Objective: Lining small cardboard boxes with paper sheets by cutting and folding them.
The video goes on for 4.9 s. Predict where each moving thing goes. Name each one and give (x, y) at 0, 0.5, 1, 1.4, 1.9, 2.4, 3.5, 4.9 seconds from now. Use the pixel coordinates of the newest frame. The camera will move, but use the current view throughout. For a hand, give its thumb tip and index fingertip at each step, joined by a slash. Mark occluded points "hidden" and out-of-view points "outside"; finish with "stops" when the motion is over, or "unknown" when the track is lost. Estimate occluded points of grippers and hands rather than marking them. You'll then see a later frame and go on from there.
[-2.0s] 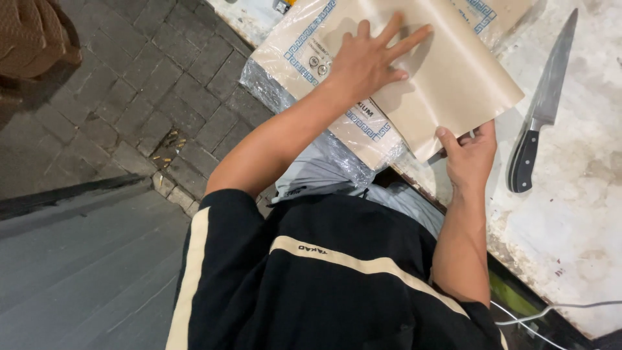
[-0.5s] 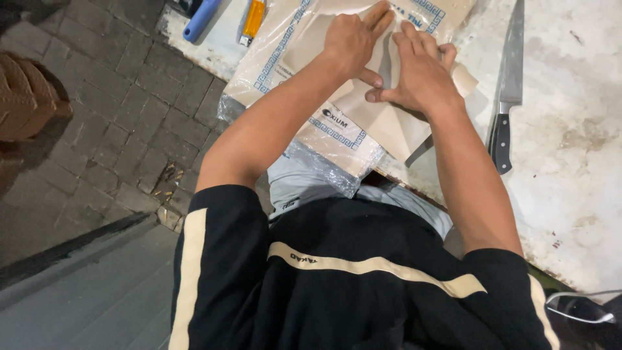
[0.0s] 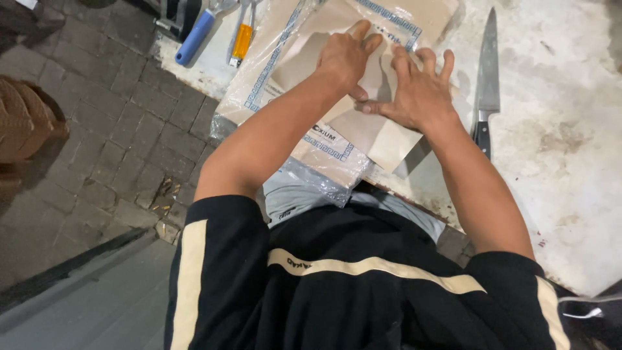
brown paper sheet: (360, 92) (355, 92) (328, 87) (320, 85) (326, 85) (316, 66) (311, 60) (322, 51)
black-handled chef's knife: (488, 99) (488, 99) (488, 99) (488, 99) (488, 99) (488, 99) (445, 159) (412, 202)
left hand: (368, 103)/(375, 34) (351, 107)/(371, 39) (334, 108)/(371, 42) (337, 55)/(344, 6) (346, 40)/outside (350, 39)/(354, 9) (342, 129)/(344, 112) (329, 128)/(327, 129)
right hand: (359, 109)/(395, 50) (409, 113)/(431, 88) (352, 111)/(377, 68) (360, 109)/(377, 70) (356, 106)/(376, 70) (358, 112)/(378, 73) (444, 202)/(456, 184) (426, 244)/(425, 226)

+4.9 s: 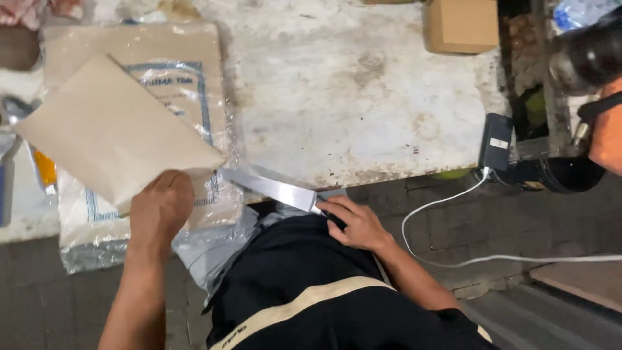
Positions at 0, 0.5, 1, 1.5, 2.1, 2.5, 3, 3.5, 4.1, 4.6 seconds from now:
brown paper sheet: (117, 131) (115, 134) (124, 155) (134, 153) (134, 152) (118, 131) (132, 138) (141, 142) (151, 169) (145, 172)
black-handled chef's knife: (290, 195) (293, 199) (284, 201) (282, 192) (290, 186) (282, 177) (252, 175) (255, 181) (245, 190) (226, 191)
left hand: (181, 185)/(181, 187) (183, 175)/(181, 179) (190, 175)/(189, 182) (218, 190)/(201, 171) (203, 183)/(198, 171) (219, 165)/(189, 140) (232, 159)/(204, 132) (226, 154)/(183, 131) (231, 165)/(197, 138) (214, 164)/(181, 134)
right hand: (330, 218)/(317, 205) (331, 223)/(321, 209) (328, 223)/(318, 210) (325, 216)/(316, 202) (331, 212)/(322, 199) (310, 208)/(301, 193) (287, 225)/(285, 202) (281, 223)/(281, 209) (265, 223)/(262, 217) (248, 221)/(243, 222)

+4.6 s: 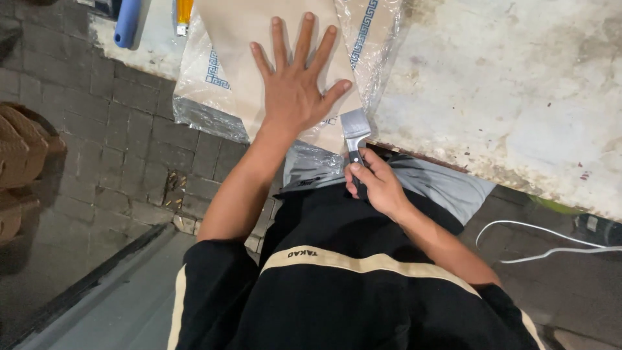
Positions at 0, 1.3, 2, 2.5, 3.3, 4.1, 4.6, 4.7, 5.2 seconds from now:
brown paper sheet: (277, 58) (285, 56) (294, 67) (294, 63) (306, 99) (307, 101) (308, 106) (306, 105) (306, 96)
black-handled chef's knife: (354, 122) (359, 130) (373, 145) (375, 137) (388, 150) (381, 135) (415, 132) (418, 136) (411, 148)
left hand: (352, 84)/(332, 29) (354, 96)/(338, 37) (364, 85)/(346, 29) (362, 85)/(345, 30) (363, 84)/(334, 26) (361, 90)/(340, 35) (358, 93)/(330, 34) (355, 91)/(333, 36) (339, 77)/(339, 33)
right hand: (352, 163)/(345, 160) (355, 166)/(349, 169) (371, 178)/(364, 175) (370, 173)/(362, 170) (387, 193)/(378, 188) (372, 171)/(376, 194) (401, 189)/(395, 179) (409, 191)/(401, 180) (414, 201)/(402, 189)

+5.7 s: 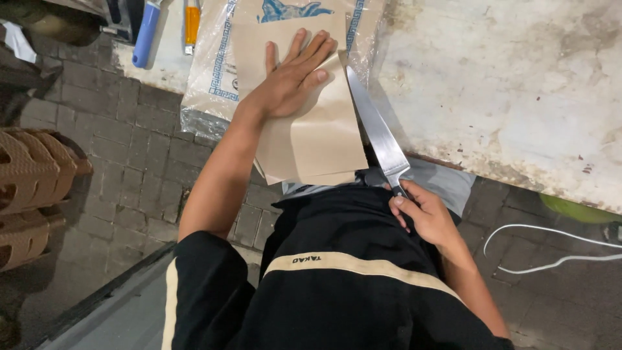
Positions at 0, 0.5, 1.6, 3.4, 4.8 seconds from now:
brown paper sheet: (299, 99) (304, 104) (301, 96) hidden (282, 61)
black-handled chef's knife: (385, 148) (377, 142) (363, 114) (527, 75) (479, 91)
left hand: (326, 71)/(332, 40) (333, 81)/(339, 50) (352, 67)/(359, 24) unknown
right hand: (396, 197)/(385, 188) (382, 183)/(379, 187) (363, 157)/(358, 152) (497, 136)/(528, 114) (341, 135)/(328, 103)

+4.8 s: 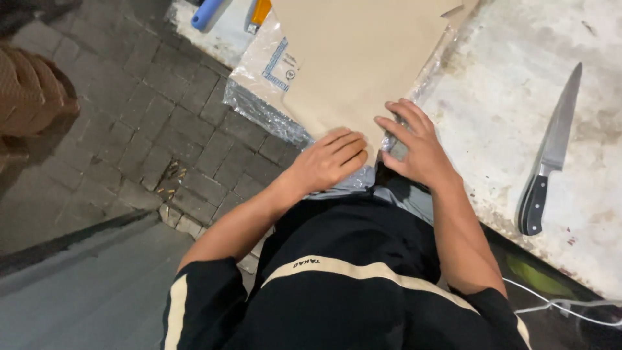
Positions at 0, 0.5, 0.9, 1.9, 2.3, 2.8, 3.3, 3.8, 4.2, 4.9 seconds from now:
brown paper sheet: (360, 68) (382, 71) (384, 71) (374, 81) (378, 92) (385, 88) (365, 74) (365, 85) stops
left hand: (367, 160)/(369, 154) (315, 121)/(333, 112) (320, 103)/(337, 107) (330, 100)/(320, 80) (344, 123)/(322, 85) (365, 126)/(355, 110) (351, 120)/(342, 96) (356, 101)/(369, 65) (354, 103)/(369, 62) (353, 112)/(371, 53)
right hand: (378, 151)/(378, 118) (408, 133)/(408, 119) (410, 119)/(415, 116) (425, 88)/(428, 95) (429, 90)/(432, 92) (428, 67)/(433, 49) (355, 114)/(377, 76) (353, 123)/(373, 80) stops

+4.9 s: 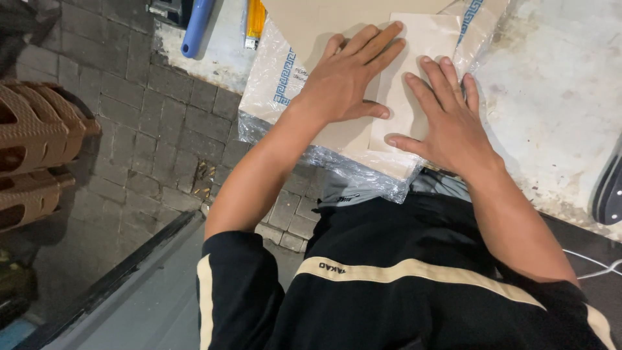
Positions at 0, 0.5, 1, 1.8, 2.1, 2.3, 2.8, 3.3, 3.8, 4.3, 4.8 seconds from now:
brown paper sheet: (402, 86) (405, 85) (401, 85) (371, 66) (370, 65) (362, 62) (362, 71) (361, 70) (362, 72) (351, 86) (350, 91)
black-handled chef's knife: (610, 180) (610, 180) (610, 180) (610, 180) (610, 180) (610, 180) (610, 180) (610, 180) (610, 180) outside (505, 216)
left hand: (386, 115)/(402, 44) (383, 115)/(404, 32) (382, 138)/(407, 32) (357, 127)/(372, 13) (358, 127)/(375, 13) (368, 114)/(404, 71) (375, 137)/(406, 124) (374, 140)/(406, 128) (375, 137)/(409, 128) (401, 140)/(399, 121) (386, 128)/(388, 136)
right hand: (390, 141)/(408, 77) (399, 145)/(424, 77) (405, 149)/(432, 76) (394, 134)/(393, 72) (407, 121)/(408, 45) (402, 116)/(407, 45) (403, 115)/(411, 47) unknown

